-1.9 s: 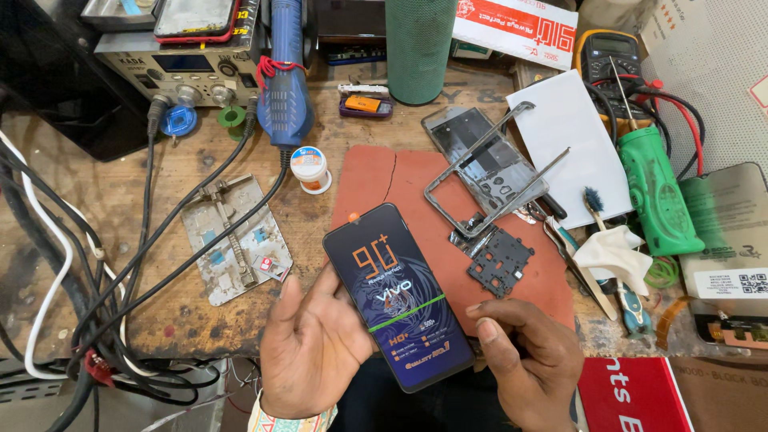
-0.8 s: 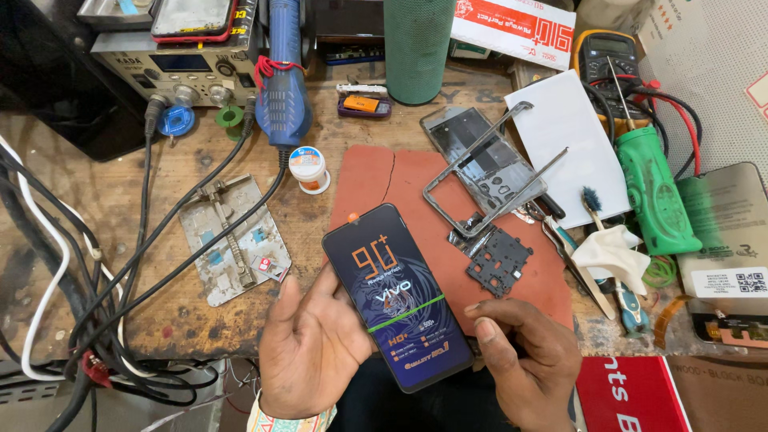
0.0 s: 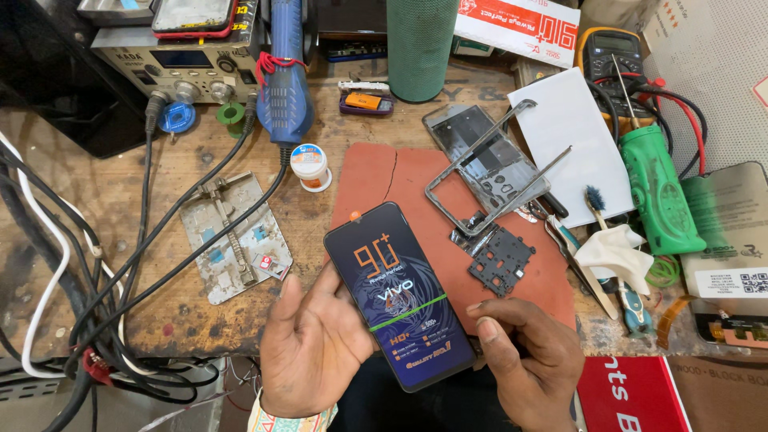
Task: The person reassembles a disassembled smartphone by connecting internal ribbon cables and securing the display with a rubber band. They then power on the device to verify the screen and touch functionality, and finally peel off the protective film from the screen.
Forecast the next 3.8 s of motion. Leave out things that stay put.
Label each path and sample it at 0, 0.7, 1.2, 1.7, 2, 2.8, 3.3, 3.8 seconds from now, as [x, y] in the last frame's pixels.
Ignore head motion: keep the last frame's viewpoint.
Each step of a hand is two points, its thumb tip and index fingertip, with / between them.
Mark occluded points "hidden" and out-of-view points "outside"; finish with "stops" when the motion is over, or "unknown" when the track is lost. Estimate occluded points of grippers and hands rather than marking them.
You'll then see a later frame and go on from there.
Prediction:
smartphone with green rubber band: [398, 296] [399, 296] [398, 296] [397, 296] [397, 295] [396, 294] [371, 285] [372, 301]
printed screen protective film: [398, 296] [399, 296] [398, 296] [397, 296] [397, 295] [396, 294] [371, 285] [372, 301]
left hand: [285, 272]/[370, 236] [286, 272]/[370, 237] [284, 273]/[370, 237] [284, 274]/[370, 237] [286, 273]/[370, 236] [266, 278]/[366, 234] [285, 291]/[322, 237] [292, 327]/[329, 272]
right hand: [488, 322]/[480, 310] [487, 321]/[481, 309] [486, 319]/[479, 311] [486, 319]/[480, 310] [486, 318]/[482, 309] [482, 318]/[479, 305] [462, 315]/[455, 288] [461, 315]/[453, 290]

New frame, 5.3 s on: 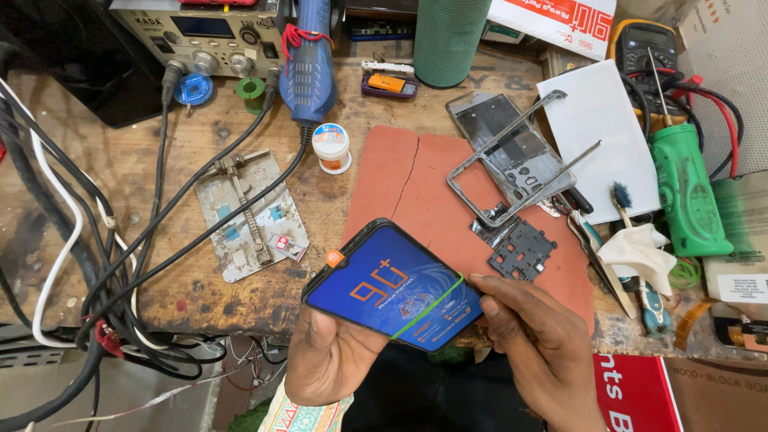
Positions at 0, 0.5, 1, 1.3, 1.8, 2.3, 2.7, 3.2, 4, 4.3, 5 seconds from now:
smartphone with green rubber band: [396, 287] [392, 265] [387, 257] [379, 263] [380, 267] [379, 268] [380, 268] [378, 269] [383, 262] [391, 269] [446, 248]
printed screen protective film: [396, 287] [392, 265] [387, 257] [379, 263] [380, 267] [379, 268] [380, 268] [378, 269] [383, 262] [391, 269] [446, 248]
left hand: [320, 311]/[354, 256] [308, 268]/[334, 211] [296, 264]/[345, 219] [292, 263]/[335, 221] [294, 264]/[337, 224] [293, 265]/[334, 226] [294, 265]/[336, 227] [293, 266]/[339, 228] [297, 260]/[340, 216] [310, 247]/[352, 213] [350, 219]/[405, 185]
right hand: [485, 304]/[478, 278] [479, 305]/[484, 268] [440, 359]/[482, 262] [446, 349]/[469, 277] [448, 346]/[463, 287] [448, 345]/[462, 288] [448, 345]/[463, 289] [448, 345]/[462, 289] [456, 342]/[475, 281] [464, 352]/[481, 304] [505, 318]/[518, 269]

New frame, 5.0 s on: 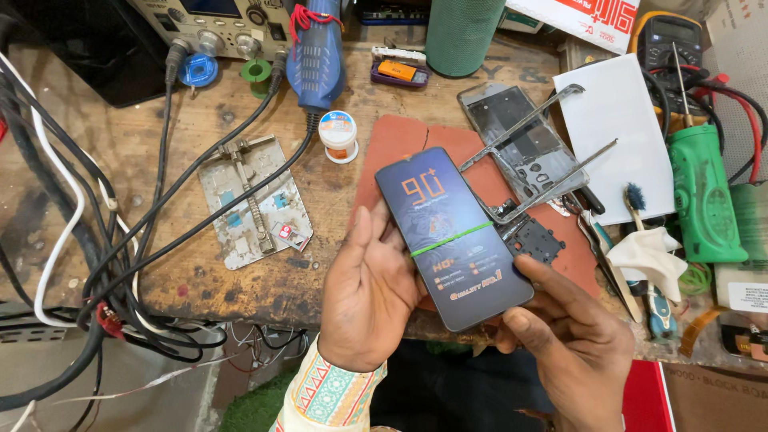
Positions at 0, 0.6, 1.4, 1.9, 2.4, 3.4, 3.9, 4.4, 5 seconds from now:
smartphone with green rubber band: [454, 239] [428, 225] [450, 249] [468, 258] [474, 261] [412, 242] stops
printed screen protective film: [454, 239] [428, 225] [450, 246] [471, 255] [476, 258] [428, 317] [430, 316] [432, 309] [412, 239]
left hand: [355, 206]/[413, 172] [328, 208]/[420, 180] [430, 296]/[429, 208] [448, 312]/[449, 227] [449, 319]/[456, 235] [405, 288]/[400, 205] stops
right hand: [511, 312]/[526, 263] [475, 336]/[485, 295] [566, 227]/[618, 192] [542, 190]/[549, 162] [524, 189]/[533, 178] [444, 403]/[438, 390] [446, 396]/[445, 387] [448, 382]/[453, 380] [447, 403]/[466, 396]

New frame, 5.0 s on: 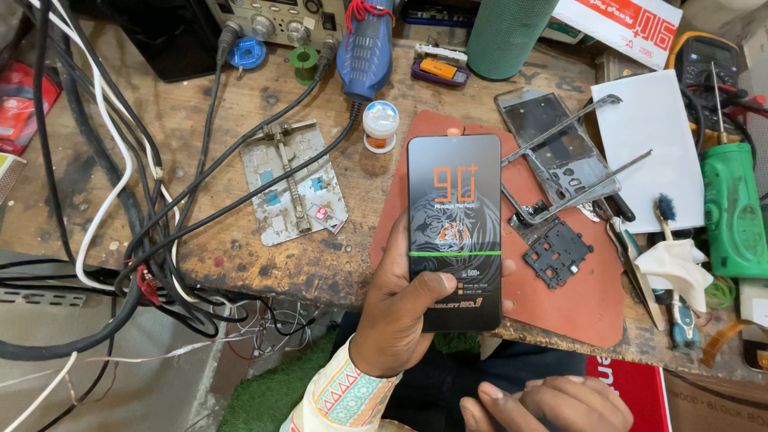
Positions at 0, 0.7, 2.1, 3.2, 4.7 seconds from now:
left hand: [452, 273]/[445, 193] [458, 277]/[459, 198] stops
right hand: [467, 396]/[489, 390] [477, 383]/[498, 376] [538, 319]/[557, 319] stops

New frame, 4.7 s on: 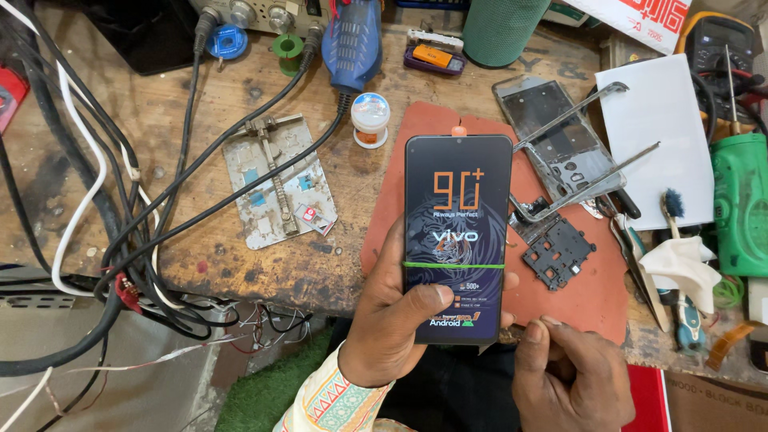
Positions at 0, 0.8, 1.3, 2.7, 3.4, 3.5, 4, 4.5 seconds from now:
smartphone with green rubber band: [455, 240] [453, 241] [454, 242] [450, 242] [423, 233] [428, 232] [437, 225] [440, 227]
printed screen protective film: [455, 238] [453, 239] [454, 240] [450, 240] [423, 230] [428, 230] [437, 223] [440, 225]
metal tweezers: [644, 283] [644, 283] [644, 289] [681, 381] [582, 370] [577, 364] [578, 367] [585, 367]
left hand: [450, 288]/[447, 202] [449, 286]/[447, 203] [450, 288]/[448, 204] [448, 285]/[447, 204] [435, 284]/[413, 195] [437, 281]/[419, 197] [450, 272]/[429, 199] [450, 275]/[434, 200]
right hand: [533, 324]/[552, 326] [550, 327]/[568, 325] [639, 317]/[669, 308] [728, 389]/[744, 380] [546, 332]/[566, 318] [542, 331]/[558, 323] [528, 325]/[542, 320] [528, 319]/[540, 315]

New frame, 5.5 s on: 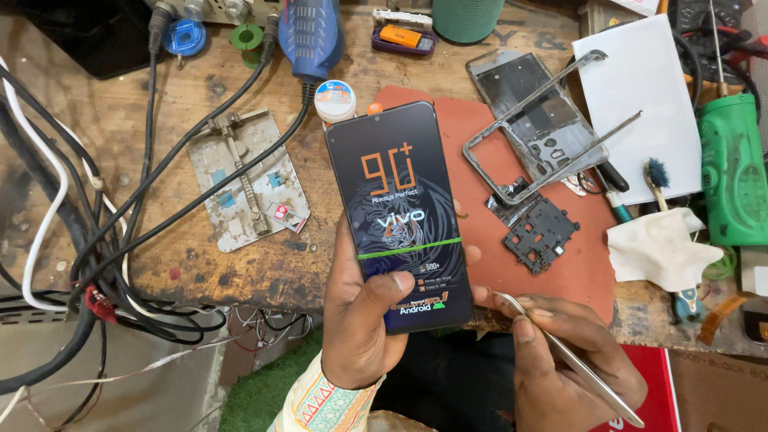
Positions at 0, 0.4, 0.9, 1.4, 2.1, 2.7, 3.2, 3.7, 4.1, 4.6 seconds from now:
metal tweezers: [571, 358] [574, 363] [581, 364] [575, 370] [568, 366] [598, 366] [557, 372] [617, 355] [585, 365] [597, 351]
left hand: [409, 269]/[394, 186] [407, 269]/[394, 186] [406, 274]/[387, 186] [406, 276]/[389, 186] [408, 278]/[388, 193] [406, 279]/[387, 191] [405, 275]/[391, 193] [413, 281]/[388, 194] stops
right hand: [521, 316]/[535, 315] [528, 322]/[547, 319] [542, 318]/[568, 321] [521, 311]/[543, 312] [507, 305]/[523, 290] [531, 317]/[539, 295] [526, 336]/[508, 312] [516, 305]/[545, 295] [503, 306]/[518, 297] [502, 296]/[522, 293]

